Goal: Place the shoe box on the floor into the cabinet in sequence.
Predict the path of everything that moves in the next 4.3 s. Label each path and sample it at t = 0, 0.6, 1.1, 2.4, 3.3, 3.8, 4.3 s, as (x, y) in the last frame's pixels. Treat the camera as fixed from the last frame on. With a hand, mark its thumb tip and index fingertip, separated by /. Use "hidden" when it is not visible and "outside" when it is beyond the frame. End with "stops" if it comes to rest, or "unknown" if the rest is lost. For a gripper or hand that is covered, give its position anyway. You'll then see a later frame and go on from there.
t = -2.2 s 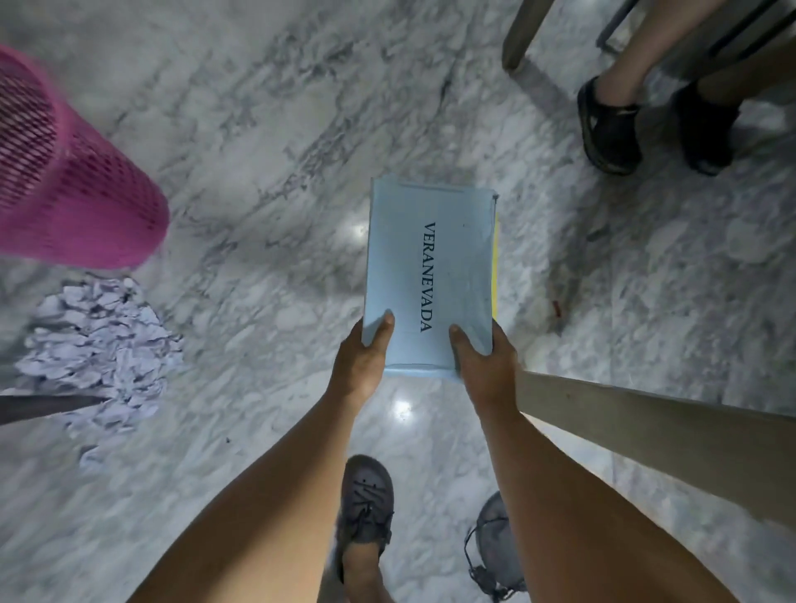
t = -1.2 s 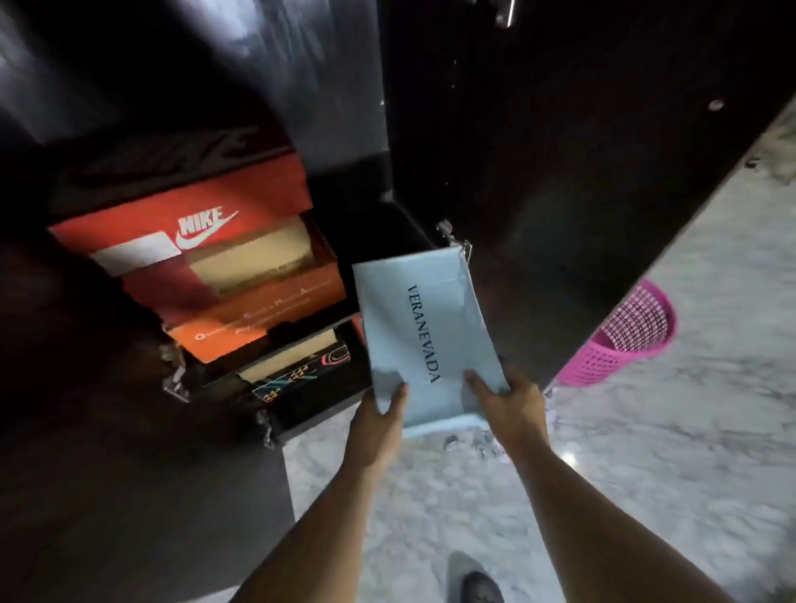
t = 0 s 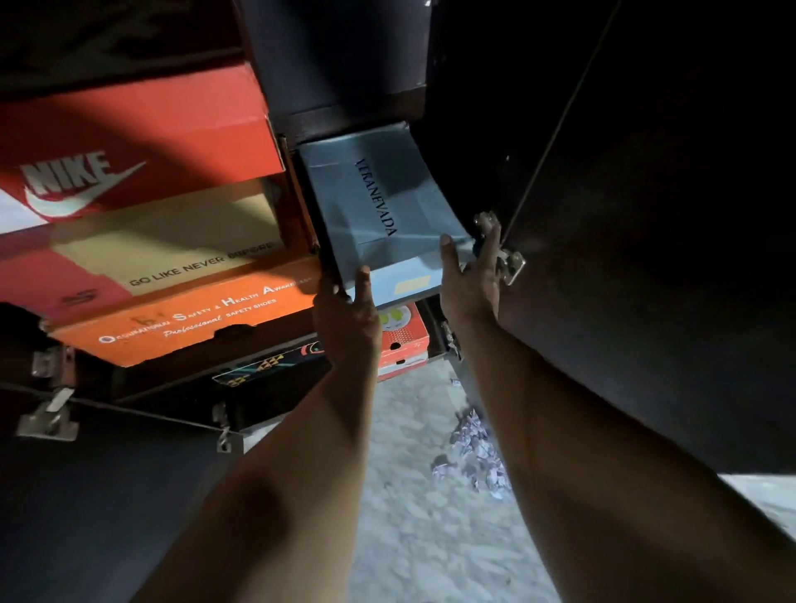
light blue Veranevada shoe box: (381, 209) hidden hidden (420, 273) stops
yellow Lace Lynelle shoe box: outside outside outside outside (391, 165) (386, 170) (359, 176)
left hand: (365, 265)/(349, 276) outside outside outside (365, 234)/(322, 200) (365, 216)/(320, 190) (492, 498)/(443, 521)
right hand: (445, 237)/(489, 220) outside outside outside (426, 207)/(464, 184) (430, 189)/(466, 191) (556, 575)/(571, 581)

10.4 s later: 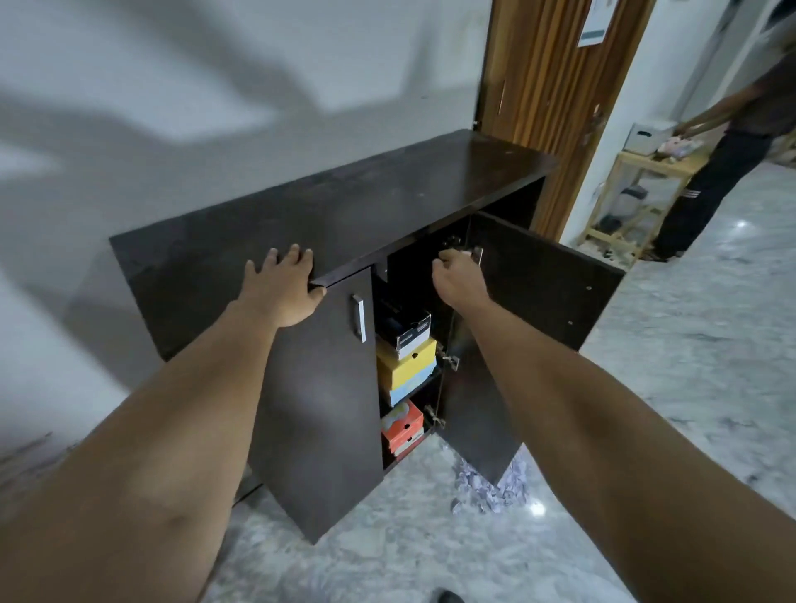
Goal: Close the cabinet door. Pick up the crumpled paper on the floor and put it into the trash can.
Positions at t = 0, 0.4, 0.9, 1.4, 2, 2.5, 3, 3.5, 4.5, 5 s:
dark cabinet door, right-hinged: (529, 323) (511, 343) (468, 355) (424, 353) (416, 338) (468, 422) stops
handful of crumpled paper: hidden hidden hidden hidden hidden hidden hidden (494, 456) (512, 452) (545, 371)
left hand: (323, 287)/(308, 249) (363, 272)/(361, 227) (366, 268)/(360, 225) (364, 268)/(360, 226) (409, 266)/(405, 231) (525, 419)/(520, 406) (482, 459)/(481, 438) (488, 457)/(493, 447) (502, 446)/(510, 437) (541, 370)/(542, 356)
right hand: (436, 262)/(438, 258) (567, 264)/(595, 270) (494, 315)/(489, 320) (403, 290)/(402, 295) (411, 322)/(432, 300) (571, 435)/(579, 427) (506, 472)/(510, 463) (499, 462)/(506, 451) (519, 464)/(522, 463) (561, 385)/(564, 384)

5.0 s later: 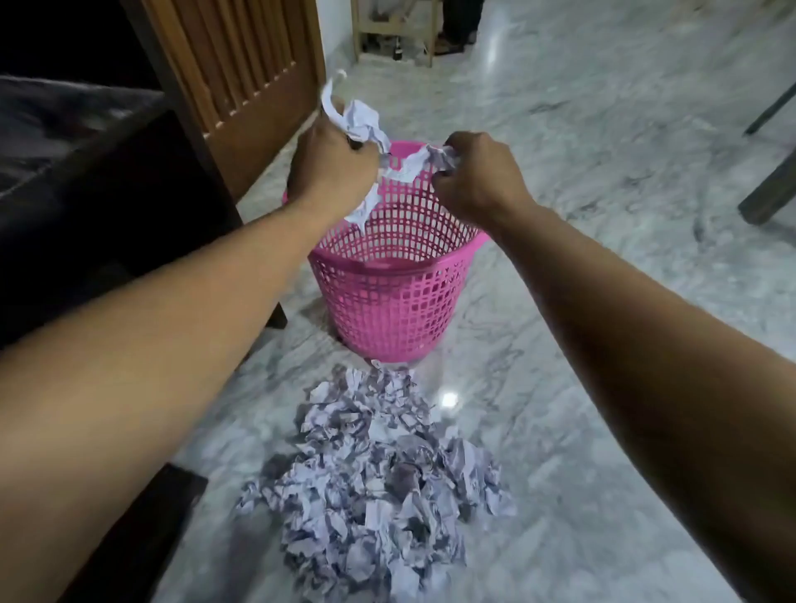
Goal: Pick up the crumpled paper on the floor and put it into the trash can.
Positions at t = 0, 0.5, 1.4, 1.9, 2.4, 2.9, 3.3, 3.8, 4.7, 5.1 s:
handful of crumpled paper: hidden hidden (397, 475) (407, 413) (396, 177) hidden hidden hidden hidden hidden
handful of crumpled paper: hidden hidden hidden hidden (395, 561) (395, 561) (395, 561) (372, 519) (407, 361) (408, 150)
left hand: (364, 138)/(350, 110) (419, 276)/(418, 276) (372, 500)/(377, 459) (376, 420)/(374, 425) (376, 195)/(373, 189) (402, 221)/(403, 192) (320, 566)/(283, 449) (351, 545)/(355, 500) (366, 356)/(366, 349) (385, 150)/(376, 145)
right hand: (439, 169)/(442, 167) (509, 228)/(497, 210) (437, 462)/(433, 431) (464, 397)/(448, 393) (436, 177)/(425, 177) (480, 177)/(454, 165) (403, 546)/(410, 467) (391, 549)/(388, 496) (442, 340)/(441, 366) (427, 139)/(427, 172)

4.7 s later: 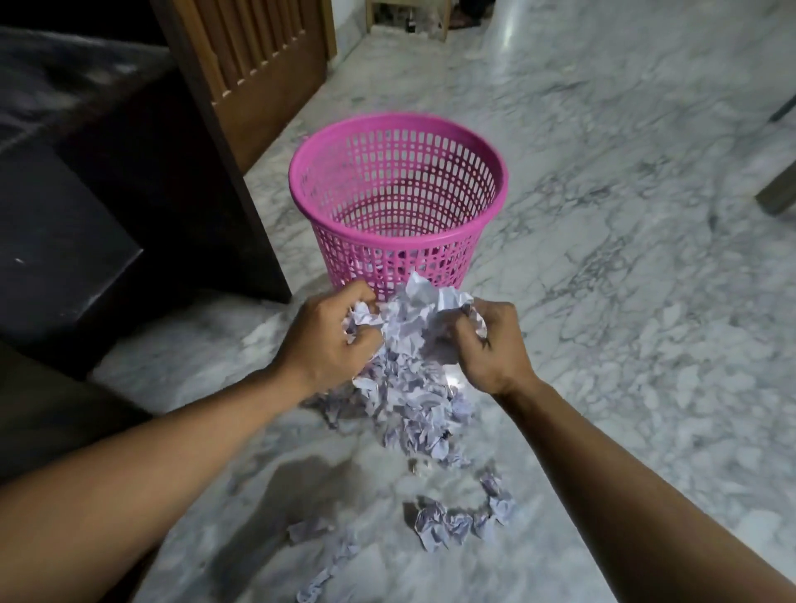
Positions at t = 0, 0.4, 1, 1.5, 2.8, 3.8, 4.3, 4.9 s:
handful of crumpled paper: (413, 321) (420, 112) hidden hidden hidden hidden hidden hidden
handful of crumpled paper: (454, 520) (454, 520) (454, 520) (435, 531) (411, 140) hidden hidden hidden
handful of crumpled paper: hidden hidden hidden hidden (433, 435) (437, 449) (435, 487) (420, 480)
left hand: (370, 325)/(370, 318) (397, 116)/(387, 111) (421, 350)/(411, 322) outside/(352, 534) (391, 151)/(387, 136) (417, 478)/(435, 451) (411, 483)/(417, 475) (408, 487)/(413, 465)
right hand: (447, 314)/(445, 340) (440, 106)/(438, 142) (502, 249)/(484, 244) (412, 590)/(444, 487) (423, 128)/(434, 136) (434, 535)/(450, 525) (458, 462)/(491, 442) (421, 484)/(461, 488)

